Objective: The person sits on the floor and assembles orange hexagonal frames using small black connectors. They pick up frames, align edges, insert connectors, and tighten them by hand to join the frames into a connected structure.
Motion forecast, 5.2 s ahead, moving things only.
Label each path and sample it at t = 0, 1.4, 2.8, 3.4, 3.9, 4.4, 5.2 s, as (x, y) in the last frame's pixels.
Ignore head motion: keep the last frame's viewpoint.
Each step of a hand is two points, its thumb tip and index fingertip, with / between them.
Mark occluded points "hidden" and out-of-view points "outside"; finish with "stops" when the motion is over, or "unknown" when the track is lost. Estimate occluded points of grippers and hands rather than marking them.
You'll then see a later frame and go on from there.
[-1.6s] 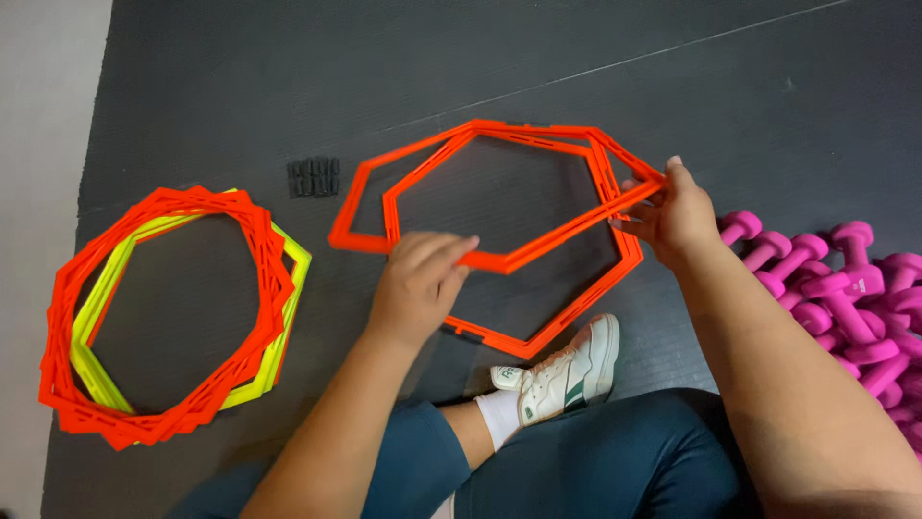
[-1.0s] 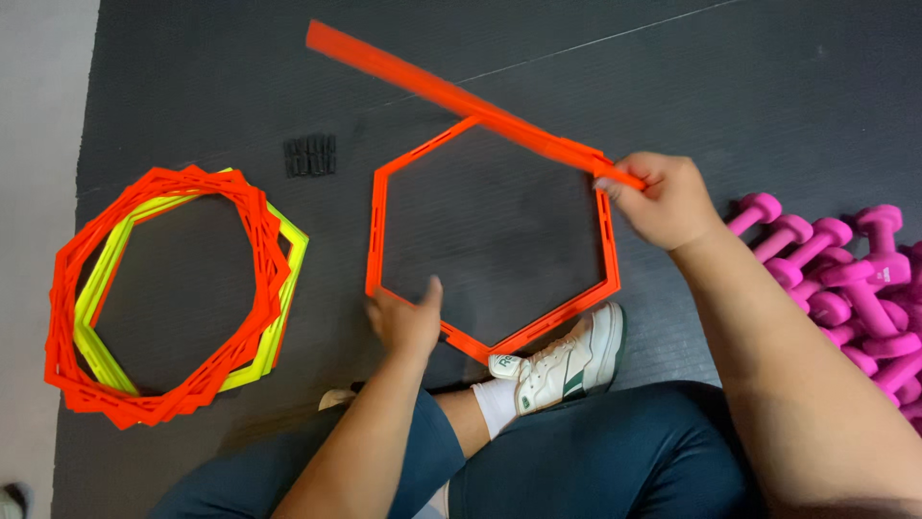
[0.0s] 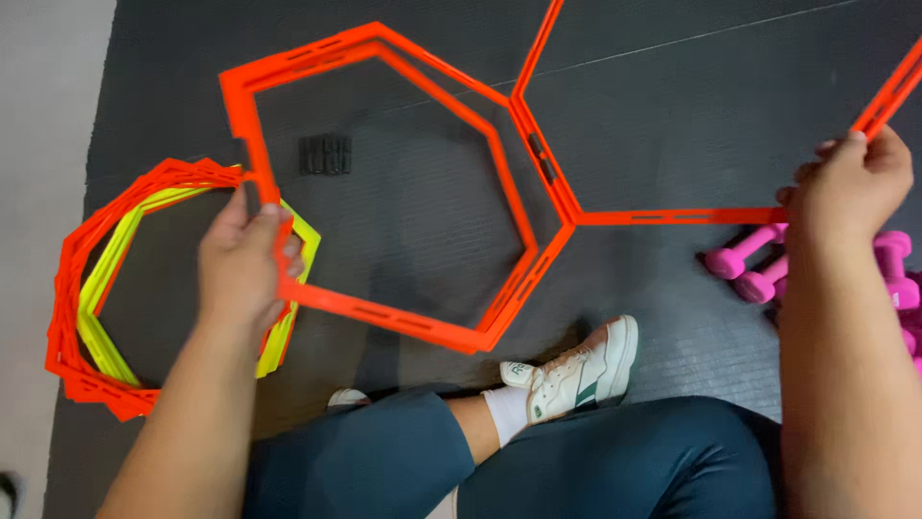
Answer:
orange hexagonal frame: (720, 72) (532, 119) (440, 176) (443, 189) (448, 185) (876, 295) (841, 257)
orange hexagonal frame: (403, 190) (559, 224) (514, 241) (506, 235) (522, 231) (502, 241) (467, 239)
orange hexagonal frame: (386, 195) (519, 234) (467, 254) stops
small black connector clip: (542, 156) (693, 229) (596, 269) (604, 253) (613, 252) (615, 253) (603, 244)
left hand: (278, 209)/(276, 187) (472, 292)/(450, 246) (564, 327)/(570, 306) (567, 314)/(575, 294) (578, 320)/(580, 309) (596, 359)/(614, 310) (601, 294)/(601, 290)
right hand: (853, 144)/(845, 137) (483, 295)/(484, 238) (606, 254)/(617, 249) (603, 254)/(606, 260) (609, 267)/(611, 260) (589, 265)/(601, 284) (600, 245)/(582, 245)

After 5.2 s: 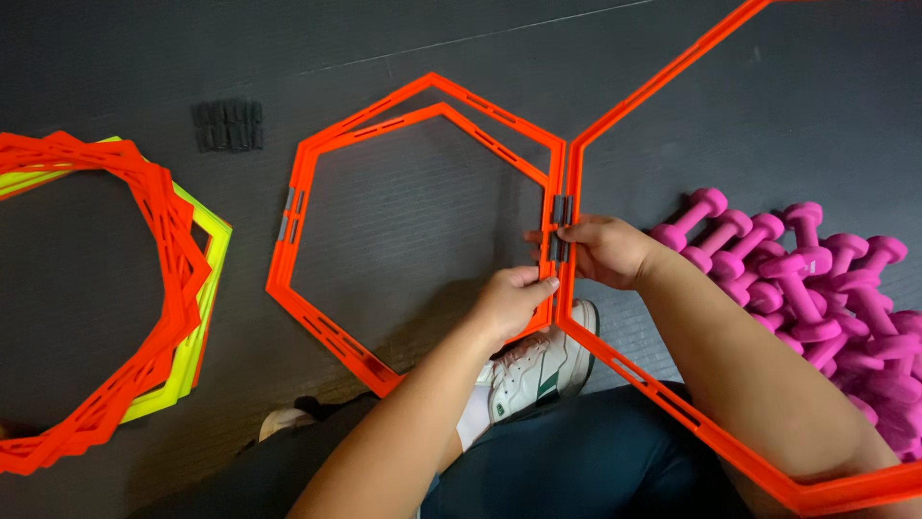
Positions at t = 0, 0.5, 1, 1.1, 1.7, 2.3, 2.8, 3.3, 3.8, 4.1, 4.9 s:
orange hexagonal frame: (792, 238) (763, 228) (667, 202) (663, 202) (656, 194) (652, 187) (652, 183) (650, 183) (678, 193) stops
orange hexagonal frame: (418, 231) (414, 242) (403, 251) (402, 250) (395, 246) (397, 237) (398, 235) (399, 237) (402, 229) (400, 235) (399, 236)
small black connector clip: (560, 228) (552, 219) (528, 210) (527, 210) (527, 203) (528, 196) (531, 195) (530, 197) (538, 210) stops
left hand: (560, 280)/(557, 274) (557, 265)/(565, 269) (540, 257)/(537, 235) (538, 255)/(529, 233) (540, 249)/(532, 229) (545, 208)/(534, 199) (546, 209)/(536, 201) (547, 214)/(534, 204) (548, 228)/(539, 213) stops
right hand: (558, 229)/(538, 228) (917, 354)/(841, 322) (748, 288)/(747, 276) (738, 273)/(786, 270) (539, 228)/(541, 223) (538, 224)/(540, 225) (542, 222)/(546, 221) (550, 225)/(548, 228) (547, 225)/(553, 231) (553, 216)/(553, 216) (547, 222)/(551, 220)

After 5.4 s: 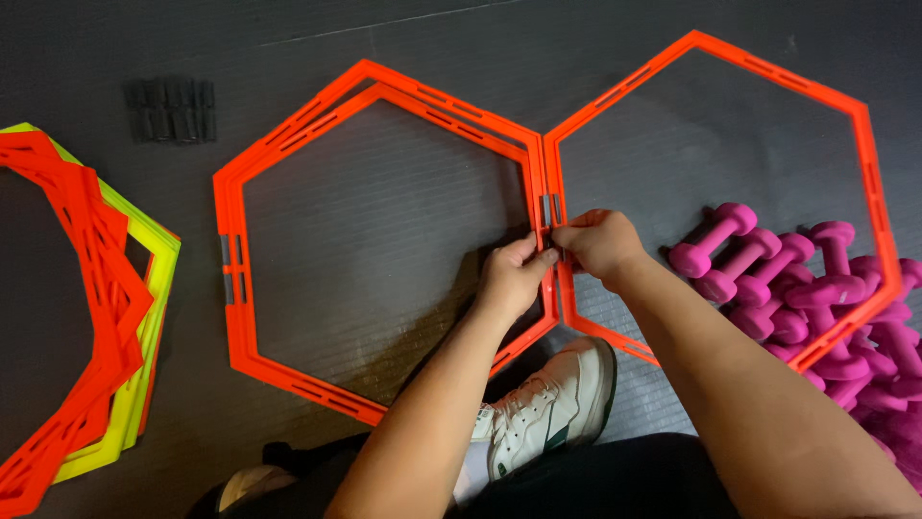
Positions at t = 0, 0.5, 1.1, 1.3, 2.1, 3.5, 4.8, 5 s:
orange hexagonal frame: (720, 205) (711, 217) (731, 233) (709, 225) (714, 223) outside outside outside
orange hexagonal frame: (383, 244) (391, 248) (374, 241) (390, 252) (390, 256) (390, 288) stops
small black connector clip: (550, 223) (553, 222) (551, 226) (548, 229) (543, 238) (529, 254) stops
left hand: (559, 251)/(544, 232) (561, 245)/(547, 232) (566, 257)/(560, 239) (560, 251)/(548, 236) (540, 257)/(533, 249) outside outside outside
right hand: (555, 235)/(562, 236) (564, 232)/(568, 235) (559, 227)/(566, 231) (564, 232)/(566, 229) (567, 207)/(569, 199) (115, 360)/(113, 319) (124, 270)/(149, 251) (185, 261)/(204, 241)

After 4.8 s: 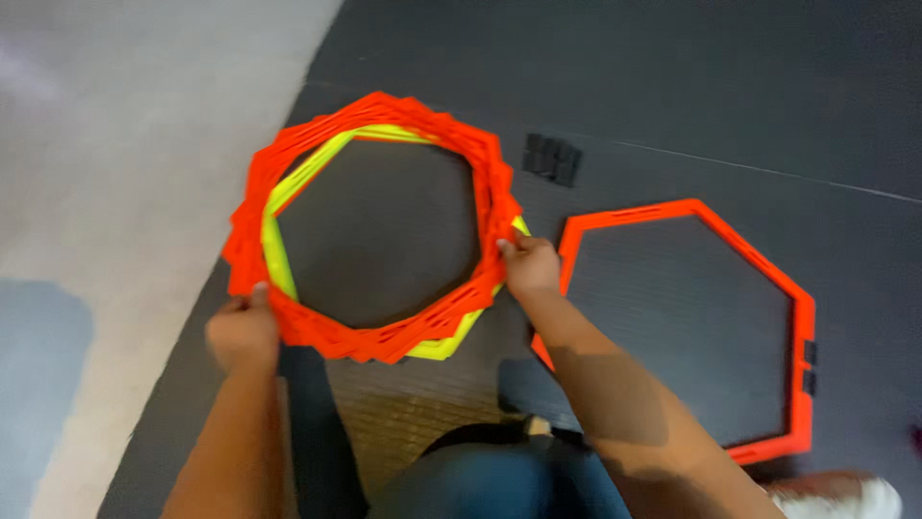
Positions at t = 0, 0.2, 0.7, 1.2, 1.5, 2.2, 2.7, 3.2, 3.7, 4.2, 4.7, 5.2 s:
orange hexagonal frame: (677, 334) (677, 334) (677, 334) (690, 349) (711, 331) outside outside outside outside (826, 424) (820, 430) (794, 421)
orange hexagonal frame: (674, 339) (674, 339) (674, 339) (674, 339) (674, 339) (674, 339) (879, 356) outside outside outside outside outside
small black connector clip: (810, 368) (810, 368) (810, 368) (829, 369) (884, 340) outside outside outside outside outside outside outside
small black connector clip: (548, 279) (548, 279) (548, 279) (548, 279) (548, 279) hidden hidden hidden hidden (899, 345) (903, 350) outside
left hand: (255, 290)/(249, 304) (276, 274)/(267, 282) (792, 455)/(740, 407) (702, 485)/(683, 446) (734, 486)/(718, 466) outside outside outside outside outside/(787, 480) outside/(786, 485) outside/(772, 496)
right hand: (501, 241)/(511, 236) (556, 253)/(563, 246) (811, 411)/(819, 409) (824, 396)/(849, 411) (887, 374)/(904, 371) outside outside outside outside outside outside outside

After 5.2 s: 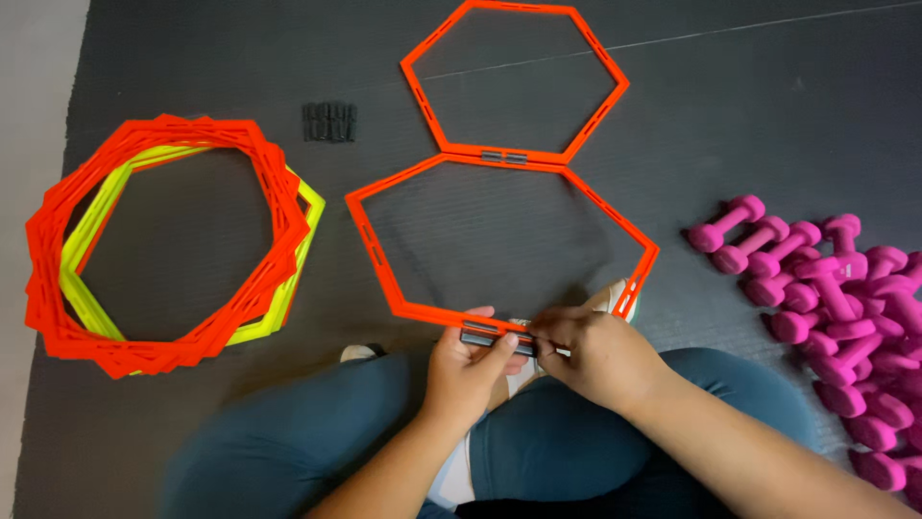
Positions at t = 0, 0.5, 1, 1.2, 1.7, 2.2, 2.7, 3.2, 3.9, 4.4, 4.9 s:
orange hexagonal frame: (500, 249) (507, 251) (508, 234) (508, 235) (505, 239) (523, 250) (533, 251) (535, 251) (538, 253) stops
orange hexagonal frame: (514, 81) (514, 81) (514, 81) (514, 81) (514, 81) (548, 75) (564, 74) stops
small black connector clip: (498, 342) (505, 356) (496, 334) (496, 334) (496, 346) (502, 356) (510, 353) (518, 355) (519, 357) (526, 358) (533, 355)
small black connector clip: (503, 157) (503, 157) (503, 157) (503, 157) (503, 157) (531, 146) (546, 150) stops
left hand: (515, 339)/(495, 311) (508, 361)/(474, 383) (505, 340)/(502, 349) (499, 319)/(500, 309) (512, 335)/(511, 324) (520, 345)/(516, 337) (525, 356)/(518, 328) (533, 359)/(532, 336) (537, 359)/(538, 348) (514, 346)/(512, 329) (516, 342)/(518, 322)
right hand: (535, 339)/(545, 344) (537, 353)/(538, 343) (539, 333)/(519, 320) (540, 333)/(517, 323) (539, 345)/(534, 348) (540, 353)/(529, 353) (533, 343)/(518, 339) (533, 354)/(512, 344) (533, 349)/(518, 343) (544, 352)/(533, 347) (536, 340)/(515, 340)

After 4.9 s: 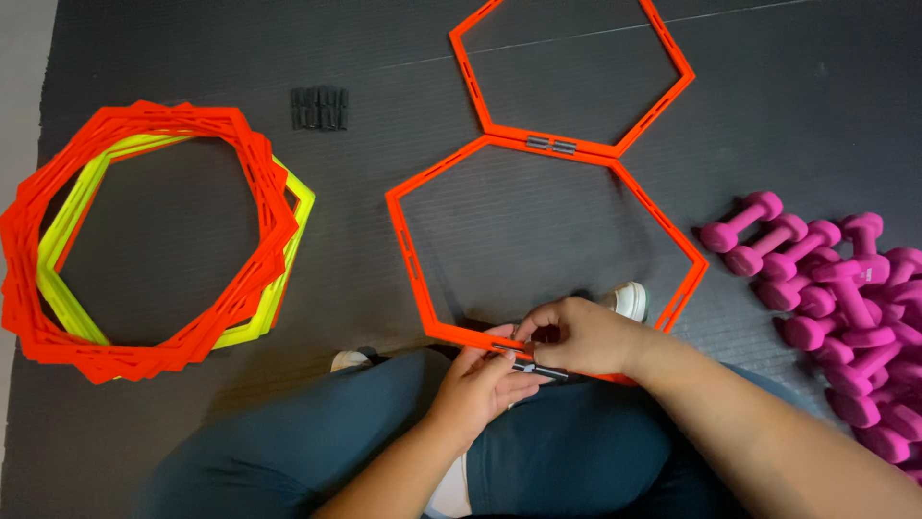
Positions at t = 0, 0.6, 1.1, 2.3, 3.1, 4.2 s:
small black connector clip: (530, 366) (531, 368) (531, 368) (536, 368) (537, 369) (463, 336)
left hand: (513, 352)/(515, 328) (515, 351)/(516, 328) (517, 356)/(517, 330) (529, 361)/(526, 331) (534, 364)/(534, 358) (452, 336)/(465, 307)
right hand: (534, 352)/(512, 350) (529, 361)/(517, 354) (520, 363)/(516, 350) (520, 360)/(501, 344) (515, 349)/(506, 348) (490, 354)/(463, 320)

